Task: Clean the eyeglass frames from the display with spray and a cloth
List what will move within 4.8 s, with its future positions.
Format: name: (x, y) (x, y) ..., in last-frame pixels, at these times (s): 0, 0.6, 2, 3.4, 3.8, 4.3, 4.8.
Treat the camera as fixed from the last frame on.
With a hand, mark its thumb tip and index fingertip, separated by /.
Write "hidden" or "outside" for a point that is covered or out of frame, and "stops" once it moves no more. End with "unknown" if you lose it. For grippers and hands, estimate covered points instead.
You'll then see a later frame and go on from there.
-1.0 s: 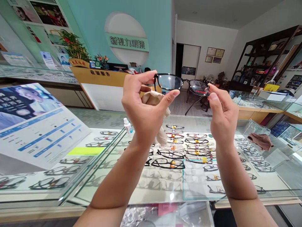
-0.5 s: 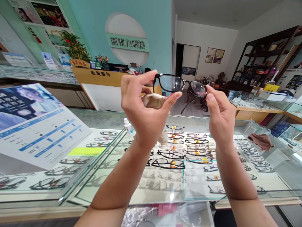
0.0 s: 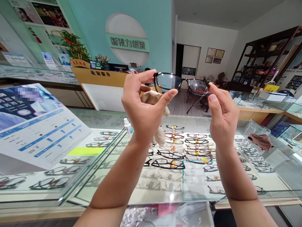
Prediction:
black-framed eyeglasses: (183, 83) (184, 82) (187, 84) (188, 86) (187, 85) (187, 87) (193, 91)
cream cleaning cloth: (158, 113) (159, 113) (161, 116) (164, 116) (167, 115) (168, 115) (170, 116)
left hand: (178, 87)/(157, 72) (174, 89)/(158, 72) (178, 96)/(160, 75) (181, 99)/(165, 73) (180, 95)/(163, 70) (182, 100)/(155, 72) (187, 100)/(162, 72)
right hand: (210, 97)/(204, 82) (215, 98)/(208, 79) (216, 97)/(212, 79) (215, 94)/(209, 84) (215, 98)/(212, 82) (216, 94)/(211, 84) (225, 90)/(218, 90)

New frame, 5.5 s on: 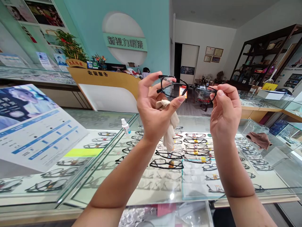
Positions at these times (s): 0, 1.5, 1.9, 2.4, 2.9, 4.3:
black-framed eyeglasses: (190, 90) (194, 114) (199, 166) stops
cream cleaning cloth: (169, 121) (140, 136) (130, 143) (134, 140) (133, 143) (135, 144)
left hand: (189, 95)/(159, 65) (175, 104)/(167, 110) (173, 115)/(161, 120) (169, 116)/(160, 116) (170, 121)/(162, 117) (170, 123)/(166, 121)
right hand: (218, 91)/(215, 86) (192, 126)/(199, 120) (203, 171)/(204, 167) (202, 170)/(203, 167) (202, 169)/(201, 166) (200, 155)/(199, 156)

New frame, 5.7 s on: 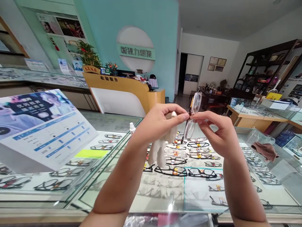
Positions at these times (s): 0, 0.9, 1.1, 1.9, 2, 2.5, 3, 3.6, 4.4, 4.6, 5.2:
clear-framed eyeglasses with yellow tag: (193, 115) (196, 111) (197, 114) (199, 109) (200, 107) (216, 99) (231, 95) (220, 96) (197, 113) (197, 124) (195, 128)
cream cleaning cloth: (162, 142) (186, 131) (180, 129) (182, 126) hidden (177, 143) (173, 138) (155, 142) (145, 144) (146, 145) (147, 148)
small white spray bottle: (133, 129) (133, 129) (133, 129) (133, 129) (133, 129) (133, 129) (133, 129) (133, 129) (129, 130) (133, 129) (147, 128)
left hand: (191, 114)/(186, 119) (190, 109)/(184, 112) (177, 102)/(176, 103) (174, 97)/(171, 95) (178, 101)/(178, 98) (197, 116)/(195, 115) (175, 104)/(169, 95) unknown
right hand: (198, 121)/(188, 120) (197, 113)/(198, 117) (197, 114)/(198, 117) (202, 110)/(203, 113) (205, 108)/(205, 111) (219, 100)/(215, 104) (231, 95)/(228, 98) (221, 99)/(220, 101) (194, 117)/(199, 118) (193, 127)/(195, 128) (193, 132)/(194, 134)

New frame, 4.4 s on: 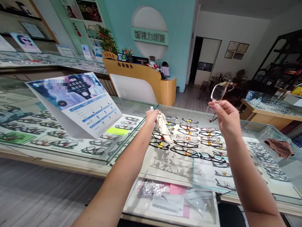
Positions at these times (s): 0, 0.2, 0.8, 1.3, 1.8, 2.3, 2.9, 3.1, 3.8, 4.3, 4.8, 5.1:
clear-framed eyeglasses with yellow tag: (216, 102) (211, 113) (208, 117) (210, 117) (211, 116) (205, 119) (197, 124) (195, 124) (201, 122) (207, 119) (213, 116) (213, 116)
small white spray bottle: (152, 112) (155, 111) (167, 111) (173, 113) (174, 113) (194, 119) (193, 121) (192, 122) (194, 126) (148, 106) (140, 113) (140, 113)
left hand: (161, 110)/(155, 108) (163, 110)/(157, 107) (165, 108)/(165, 108) (168, 110)/(164, 117) (170, 110)/(167, 115) (183, 107)/(184, 114) (187, 113)/(186, 120) (190, 117)/(186, 121) (197, 129)/(192, 127) (150, 107)/(147, 105) (143, 114)/(140, 111) (144, 115)/(139, 111)
right hand: (213, 105)/(216, 106) (207, 115)/(209, 117) (206, 120)/(206, 123) (207, 120)/(207, 122) (208, 118)/(208, 121) (202, 120)/(204, 123) (196, 125)/(197, 128) (195, 126)/(196, 128) (200, 122)/(199, 125) (207, 119)/(205, 120) (213, 116)/(211, 118) (213, 116)/(213, 118)

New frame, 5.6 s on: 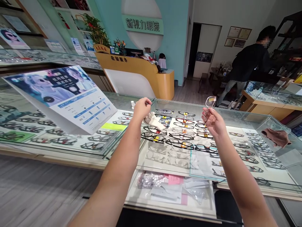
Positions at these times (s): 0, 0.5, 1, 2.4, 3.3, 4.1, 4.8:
clear-framed eyeglasses with yellow tag: (209, 108) (208, 108) (208, 108) (206, 86) (207, 85) (224, 78) (239, 75)
cream cleaning cloth: (154, 121) (154, 120) (162, 106) (193, 100) (196, 97) (201, 104) (204, 102)
left hand: (147, 108)/(150, 105) (147, 116)/(149, 114) (155, 98)/(155, 98) (186, 78)/(185, 80) (190, 72)/(188, 81) (201, 96)/(192, 98) (192, 102)/(181, 104)
right hand: (208, 107)/(209, 110) (207, 109)/(207, 110) (206, 108)/(207, 110) (203, 82)/(203, 88) (205, 82)/(203, 88) (226, 74)/(219, 81) (242, 72)/(234, 76)

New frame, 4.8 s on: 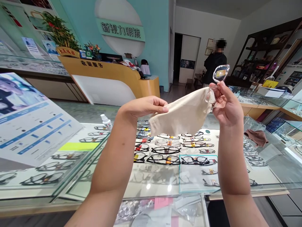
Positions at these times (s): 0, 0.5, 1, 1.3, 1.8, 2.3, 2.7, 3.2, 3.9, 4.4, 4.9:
clear-framed eyeglasses with yellow tag: (218, 83) (208, 90) (191, 93) (189, 91) (194, 89) (192, 89) (194, 88) (194, 88) (195, 88) (200, 85) (201, 85)
cream cleaning cloth: (184, 113) (174, 109) (181, 117) (184, 122) (187, 120) (186, 120) (189, 113) (189, 113) (189, 114) (192, 111) (192, 112)
left hand: (172, 113)/(162, 115) (170, 90)/(165, 97) (187, 103)/(176, 111) (196, 102)/(185, 108) (199, 98)/(189, 101) (197, 102)/(186, 99) (198, 101)/(195, 101) (191, 90)/(198, 98) (195, 92)/(195, 101) (198, 98)/(196, 103) (199, 111)/(195, 105)
right hand: (220, 80)/(213, 84) (204, 84)/(204, 90) (184, 89)/(186, 96) (187, 88)/(186, 94) (194, 84)/(189, 90) (193, 85)/(189, 92) (195, 84)/(190, 89) (195, 84)/(192, 91) (193, 82)/(192, 92) (200, 80)/(197, 89) (202, 79)/(198, 89)

